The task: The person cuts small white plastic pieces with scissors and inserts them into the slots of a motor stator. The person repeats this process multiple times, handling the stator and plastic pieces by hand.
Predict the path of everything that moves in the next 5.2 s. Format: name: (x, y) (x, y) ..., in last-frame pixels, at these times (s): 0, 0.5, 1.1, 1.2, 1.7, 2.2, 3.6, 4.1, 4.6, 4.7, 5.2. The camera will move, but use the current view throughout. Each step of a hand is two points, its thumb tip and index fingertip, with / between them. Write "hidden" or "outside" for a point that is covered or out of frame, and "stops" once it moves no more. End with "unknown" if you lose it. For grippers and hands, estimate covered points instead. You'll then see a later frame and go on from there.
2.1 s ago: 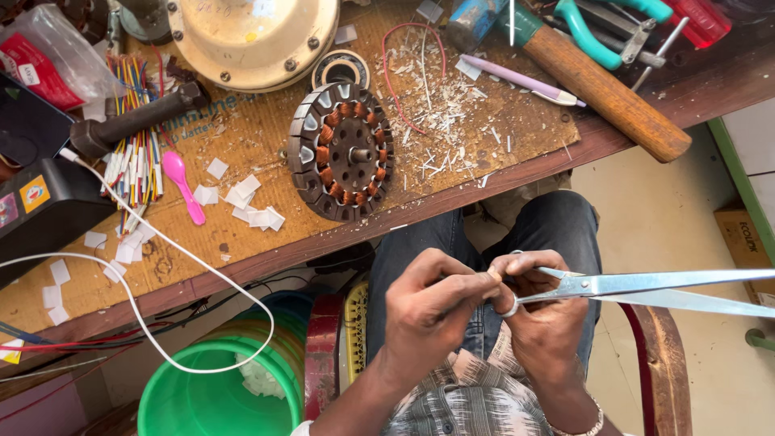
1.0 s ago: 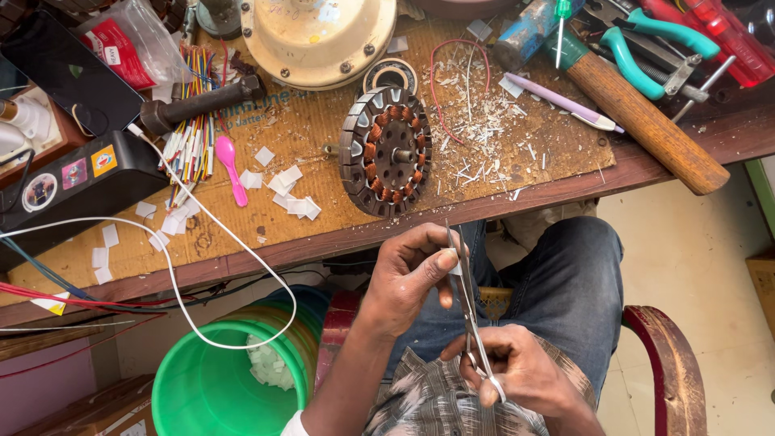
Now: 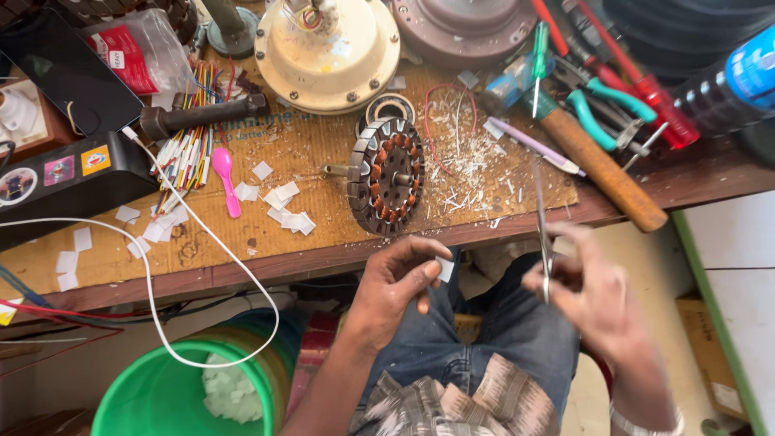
steel scissors: (544, 236) (474, 172) (478, 211) stops
small white plastic piece: (444, 269) (472, 289) (492, 307) (487, 307) (484, 305) hidden hidden hidden (380, 172) (376, 174) hidden
left hand: (438, 268)/(446, 257) (462, 294)/(458, 257) (484, 322)/(477, 312) (478, 318)/(472, 311) (484, 311)/(475, 304) (493, 358)/(462, 341) (392, 218)/(358, 164) (388, 215)/(358, 159) (392, 214)/(357, 156) (390, 214)/(356, 158) (296, 223)/(284, 200)
right hand: (534, 285)/(554, 234) (513, 233)/(507, 207) (502, 299)/(510, 294) (495, 302)/(502, 291) (489, 307)/(494, 289) (496, 323)/(508, 312) (388, 187)/(388, 177) (390, 190)/(380, 181) (393, 171)/(389, 157) (388, 177)/(382, 164) (448, 184)/(448, 168)

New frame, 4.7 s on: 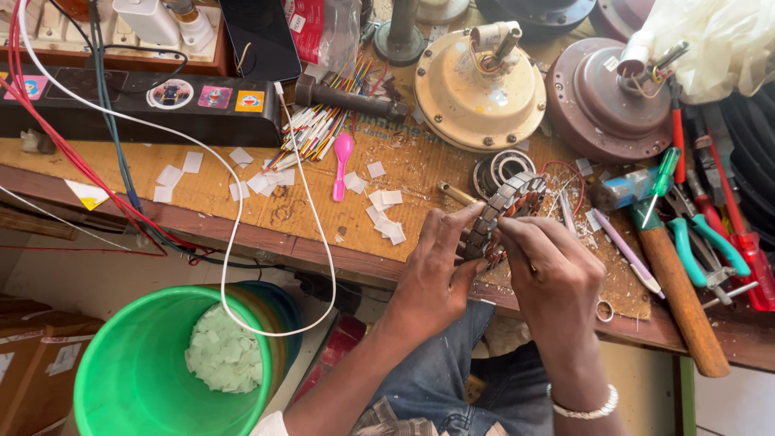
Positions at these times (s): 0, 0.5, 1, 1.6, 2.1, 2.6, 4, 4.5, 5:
steel scissors: (570, 225) (570, 225) (570, 225) (570, 225) (573, 270) (571, 311) (473, 392) (464, 400) (587, 410)
small white plastic piece: hidden hidden hidden (405, 240) (471, 328) (472, 362) (485, 341) (476, 344) (505, 397)
left hand: (478, 263)/(478, 203) (387, 234)/(388, 210) (373, 225)/(395, 204) (404, 241)/(405, 233) (469, 333)/(476, 322) (472, 362)/(481, 357) (488, 344)/(493, 340) (473, 343)/(479, 335) (511, 404)/(565, 358)
right hand: (502, 232)/(505, 219) (547, 259)/(553, 246) (590, 311)/(592, 307) (641, 334)/(630, 334) (585, 329)/(596, 313) (577, 364)/(606, 323) outside outside (513, 410)/(519, 384)

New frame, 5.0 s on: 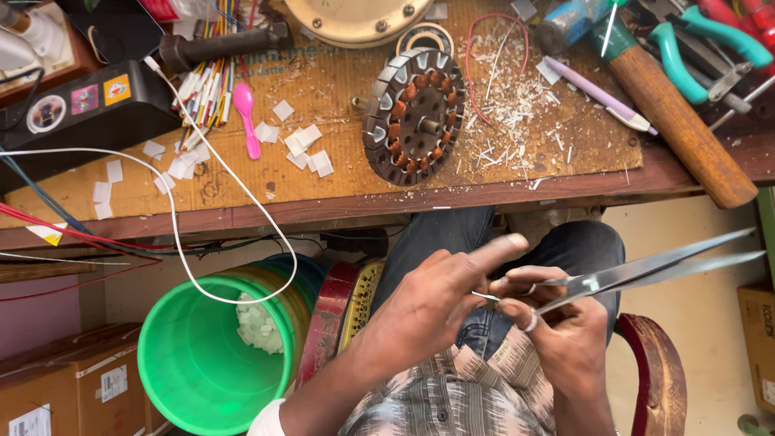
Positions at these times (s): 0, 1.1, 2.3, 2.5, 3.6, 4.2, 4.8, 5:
steel scissors: (589, 283) (481, 304) (448, 317) (443, 319) (470, 319) (563, 275) (561, 117) (558, 123)
small white plastic piece: (486, 297) (467, 272) (425, 266) (422, 278) (450, 284) (458, 263) (484, 282) (488, 291)
left hand: (484, 303)/(516, 239) (470, 281)/(458, 205) (428, 274)/(430, 265) (414, 266)/(420, 264) (444, 273)/(451, 267) (454, 254)/(453, 248) (479, 287)/(472, 245) (483, 293)/(478, 268)
right hand: (508, 306)/(515, 276) (471, 387)/(439, 334) (461, 402)/(446, 381) (459, 401)/(443, 381) (485, 402)/(461, 366) (539, 317)/(543, 266) (600, 176)/(616, 140) (518, 314)/(505, 267)

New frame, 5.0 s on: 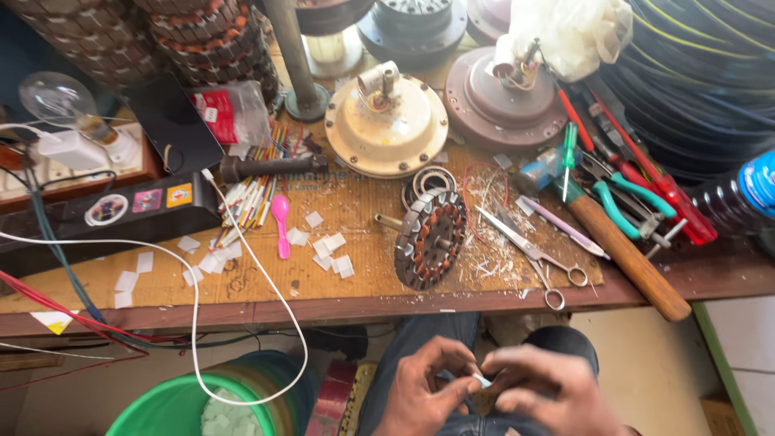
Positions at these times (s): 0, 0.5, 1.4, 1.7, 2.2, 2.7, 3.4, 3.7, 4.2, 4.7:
motor stator with copper windings: (430, 239) (430, 239) (430, 239) (430, 239) (430, 239) (423, 226) stops
small white plastic piece: (481, 380) (486, 390) (483, 388) (482, 387) (485, 346) (453, 295) (412, 228) (411, 228) hidden hidden
left hand: (477, 382)/(472, 358) (475, 396)/(471, 383) (491, 424)/(487, 408) (494, 397)/(465, 394) (475, 360)/(474, 349) (409, 264)/(395, 230) (407, 254)/(398, 213) (405, 252)/(395, 210) (403, 255)/(393, 210) (408, 242)/(392, 216)
right hand: (506, 403)/(493, 359) (483, 395)/(487, 385) (488, 395)/(491, 386) (487, 416)/(498, 391) (490, 355)/(496, 350) (412, 248)/(416, 245) (428, 231)/(431, 218) (423, 232)/(424, 222) (410, 237)/(410, 228) (478, 262)/(477, 253)

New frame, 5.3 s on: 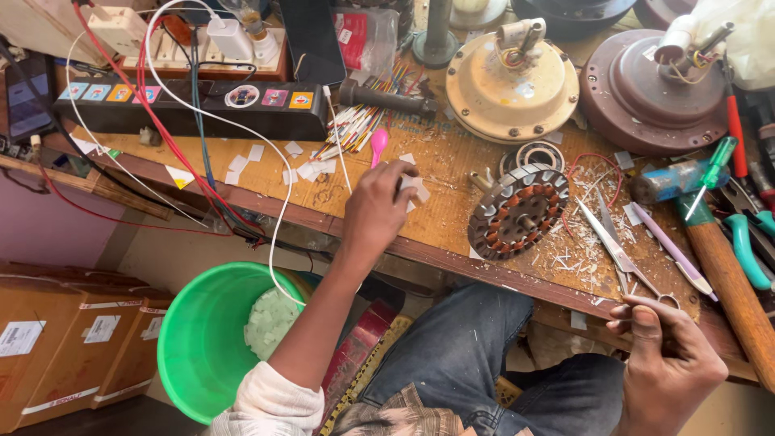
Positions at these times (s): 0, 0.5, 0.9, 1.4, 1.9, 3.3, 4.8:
steel scissors: (622, 260) (622, 260) (634, 270) (562, 368) (491, 381) (483, 393) (493, 388)
small white plastic piece: hidden (418, 229) (458, 273) (514, 337) (496, 330) (480, 337) (504, 337)
left hand: (418, 188)/(412, 169) (426, 235)/(425, 223) (440, 276)/(441, 270) (511, 330)/(504, 322) (500, 325)/(506, 322) (480, 334)/(482, 331) (504, 345)/(513, 291)
right hand: (638, 304)/(631, 302) (688, 311)/(680, 311) (640, 323)/(669, 300) (504, 422)/(488, 381) outside/(446, 418) outside outside/(451, 396)

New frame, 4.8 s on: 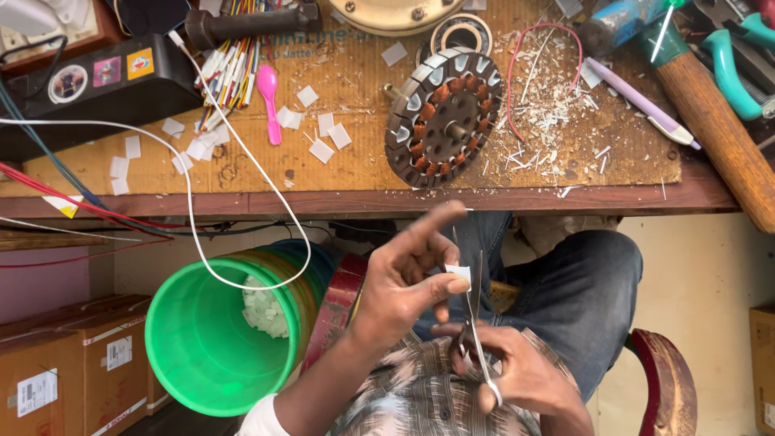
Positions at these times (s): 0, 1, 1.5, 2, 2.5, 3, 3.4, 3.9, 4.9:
steel scissors: (472, 321) (460, 325) (456, 323) (458, 329) (460, 334) (657, 189) (622, 123) (611, 126) (611, 126)
small white plastic piece: (459, 277) (435, 273) (431, 266) (429, 287) (431, 293) (484, 308) (482, 305) (508, 307) (491, 292)
left hand: (462, 285)/(457, 222) (433, 273)/(442, 269) (429, 269)/(438, 263) (422, 281)/(432, 275) (423, 282)/(427, 274) (476, 304)/(478, 297) (476, 309)/(480, 301) (501, 312)/(507, 281) (491, 291)/(476, 287)
right hand: (483, 406)/(439, 333) (488, 413)/(444, 370) (470, 404)/(445, 367) (474, 411)/(458, 380) (471, 413)/(468, 391) (631, 234)/(670, 190) (661, 172)/(662, 146) (512, 315)/(519, 299) (497, 286)/(510, 281)

